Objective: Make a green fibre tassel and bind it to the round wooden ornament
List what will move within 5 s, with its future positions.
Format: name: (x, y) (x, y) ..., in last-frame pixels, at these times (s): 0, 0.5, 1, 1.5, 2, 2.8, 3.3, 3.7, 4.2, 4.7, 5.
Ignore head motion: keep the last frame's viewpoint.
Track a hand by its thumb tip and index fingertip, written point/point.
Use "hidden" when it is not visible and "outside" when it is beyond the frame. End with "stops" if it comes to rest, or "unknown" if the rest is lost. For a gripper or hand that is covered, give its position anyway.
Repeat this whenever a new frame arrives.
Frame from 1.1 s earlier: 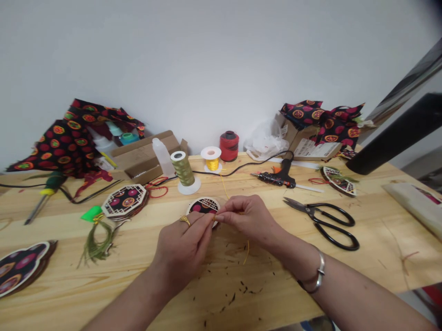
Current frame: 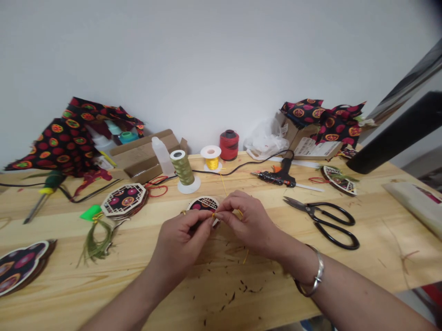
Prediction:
left hand: (212, 221)/(217, 219) (211, 218)/(216, 219) (211, 217)/(217, 219) (211, 216)/(214, 220) (211, 218)/(216, 220) (213, 216)/(215, 222) (211, 211)/(213, 217) (210, 213)/(213, 218) stops

